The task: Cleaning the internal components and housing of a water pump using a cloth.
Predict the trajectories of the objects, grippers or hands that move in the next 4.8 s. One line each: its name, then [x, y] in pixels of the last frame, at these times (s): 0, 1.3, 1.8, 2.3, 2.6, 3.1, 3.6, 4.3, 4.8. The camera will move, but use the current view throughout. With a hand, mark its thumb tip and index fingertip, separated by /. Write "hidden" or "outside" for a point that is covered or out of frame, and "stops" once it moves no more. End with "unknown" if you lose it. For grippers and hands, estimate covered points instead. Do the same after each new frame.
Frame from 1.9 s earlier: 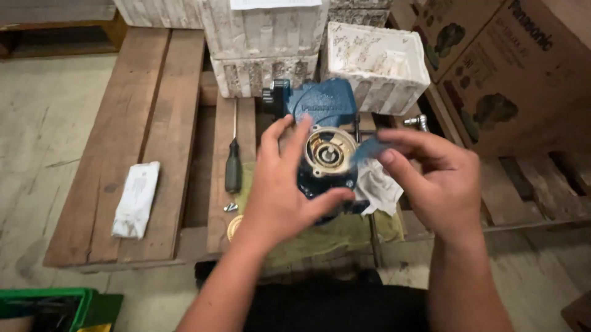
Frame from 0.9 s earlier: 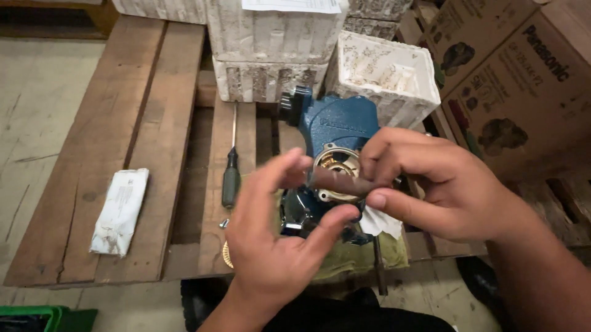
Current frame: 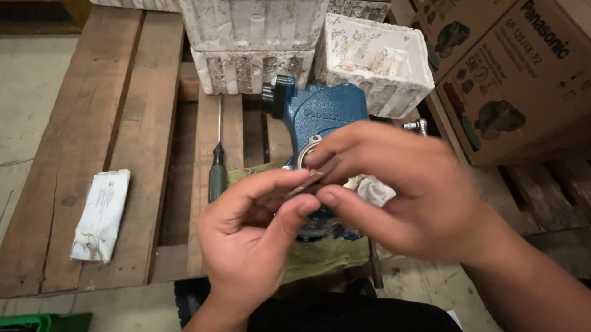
blue water pump: [322, 148] [317, 158] [319, 157] [320, 156] [318, 155] [323, 156] [332, 165] [343, 174] [333, 168]
small piece of abrasive cloth: [307, 184] hidden hidden hidden hidden [354, 155] [369, 178] [380, 204] [348, 194]
left hand: [311, 203]/[301, 178] [355, 206]/[299, 131] [355, 207]/[292, 132] [356, 207]/[292, 132] [355, 206]/[292, 132] [354, 206]/[293, 137] [365, 226]/[315, 171] [382, 241]/[337, 180] [367, 229]/[320, 169]
right hand: [320, 196]/[315, 187] [354, 154]/[340, 165] [338, 158]/[319, 160] [325, 153]/[333, 172] [338, 157]/[348, 172] [356, 162]/[348, 148] [362, 188]/[355, 156] [397, 222]/[383, 197] [361, 212]/[353, 192]

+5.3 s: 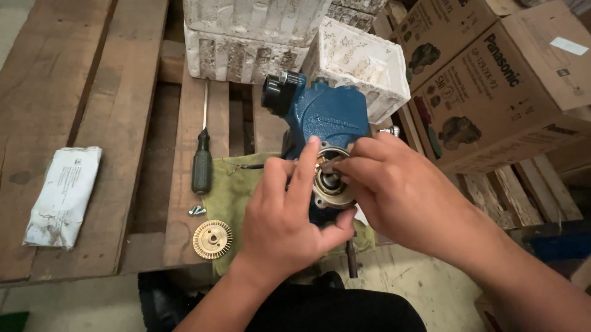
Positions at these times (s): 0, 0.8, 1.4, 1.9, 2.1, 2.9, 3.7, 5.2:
blue water pump: [327, 152] [321, 143] [319, 142] [319, 143] [319, 143] [319, 143] [321, 144] [326, 143]
small piece of abrasive cloth: [332, 166] [319, 157] [317, 158] [316, 159] [318, 156] [323, 142] [323, 169] [343, 172]
left hand: [349, 205]/[314, 143] [347, 197]/[303, 132] [350, 202]/[303, 134] [343, 200]/[303, 135] [345, 199]/[303, 135] [346, 197]/[302, 135] [345, 201]/[304, 135] [325, 176]/[318, 182]
right hand: [344, 176]/[335, 170] [344, 158]/[337, 166] [325, 167]/[305, 164] [334, 161]/[316, 158] [335, 168]/[320, 157] [339, 132]/[328, 136] [333, 197]/[314, 170] [331, 184]/[333, 167]

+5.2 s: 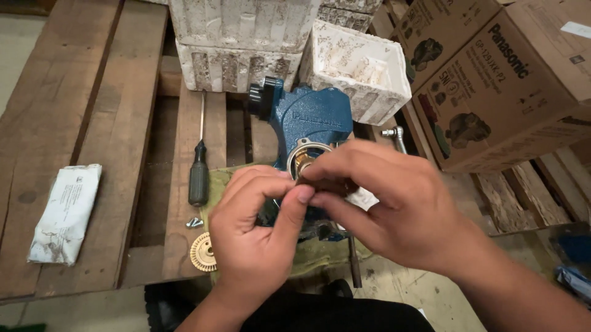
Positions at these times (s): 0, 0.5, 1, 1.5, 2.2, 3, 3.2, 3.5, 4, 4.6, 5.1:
small piece of abrasive cloth: [323, 185] [336, 190] [339, 194] [339, 154] [324, 159] [324, 159] [323, 161] [322, 162] [321, 157] [322, 159] [346, 125]
left hand: [304, 190]/[299, 196] [334, 206]/[331, 204] [327, 208]/[322, 182] [346, 209]/[305, 146] [340, 207]/[290, 128] stops
right hand: [311, 198]/[311, 181] [345, 184]/[329, 180] [349, 205]/[335, 171] [333, 169]/[334, 156] [326, 166]/[327, 161] [326, 160]/[327, 159] [330, 164]/[332, 165] [334, 163]/[353, 186] [324, 158]/[322, 164] [326, 161]/[343, 181] [344, 132]/[339, 126]

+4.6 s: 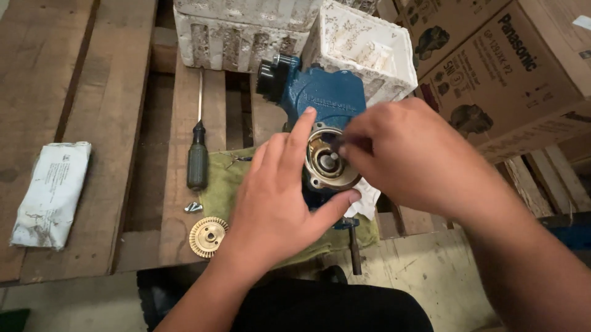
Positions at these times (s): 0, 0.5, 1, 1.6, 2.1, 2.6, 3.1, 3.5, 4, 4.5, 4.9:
blue water pump: [323, 136] [325, 137] [326, 136] [325, 137] [327, 138] [328, 140] [328, 139] [330, 139] [330, 139] [337, 139] [340, 140]
small piece of abrasive cloth: [337, 144] [369, 108] [337, 143] [328, 136] hidden hidden hidden hidden hidden [321, 149] [322, 139]
left hand: [355, 193]/[309, 110] [355, 191]/[308, 109] [353, 193]/[310, 109] [357, 193]/[309, 108] [356, 194]/[309, 109] [357, 194]/[310, 109] [357, 195]/[308, 109] [358, 192]/[308, 109] [358, 193]/[306, 109] [331, 178]/[313, 111] [314, 176]/[312, 112]
right hand: [342, 146]/[358, 167] [368, 115]/[361, 109] [345, 146]/[343, 147] [331, 136]/[325, 134] [346, 146]/[323, 155] [341, 147]/[327, 157] [360, 147]/[342, 159] [332, 142]/[329, 155] [349, 141]/[352, 161] [357, 147]/[359, 161] [364, 131]/[354, 152]

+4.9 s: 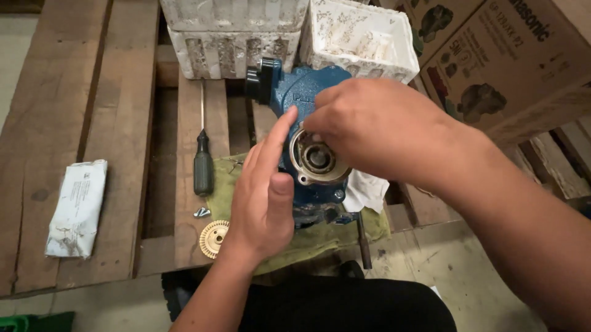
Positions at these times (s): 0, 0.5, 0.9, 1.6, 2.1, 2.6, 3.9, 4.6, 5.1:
small piece of abrasive cloth: [309, 138] [311, 143] [310, 136] [342, 138] [315, 154] [304, 144] hidden hidden hidden
left hand: [283, 178]/[293, 113] [286, 177]/[294, 115] [290, 176]/[295, 114] [342, 193]/[294, 112] [337, 192]/[297, 117] stops
right hand: [351, 126]/[342, 148] [324, 131]/[338, 153] [322, 127]/[330, 145] [352, 138]/[344, 139] [320, 161]/[317, 151] [308, 145]/[305, 144] [307, 153]/[312, 171] [308, 157]/[321, 175] [312, 154]/[335, 182]

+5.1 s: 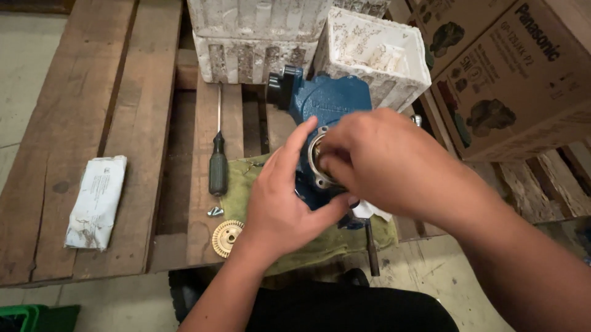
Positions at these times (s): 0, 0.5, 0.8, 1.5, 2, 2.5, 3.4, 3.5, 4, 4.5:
blue water pump: [330, 146] [330, 146] [331, 149] [330, 148] [345, 149] [356, 153] stops
small piece of abrasive cloth: hidden [343, 142] [321, 153] [336, 146] [360, 186] [362, 202] hidden hidden hidden [385, 165]
left hand: [351, 198]/[315, 121] [352, 200]/[311, 125] [351, 203]/[312, 130] [351, 200]/[312, 129] [361, 217]/[330, 144] [365, 225]/[344, 151] [360, 226]/[342, 151] stops
right hand: [327, 159]/[349, 187] [353, 143]/[348, 143] [328, 154]/[325, 153] [339, 148]/[343, 148] [379, 192]/[369, 182] [380, 207]/[370, 201] [377, 209]/[353, 205] [377, 201]/[355, 199] [373, 215]/[362, 202] [397, 176]/[387, 165]

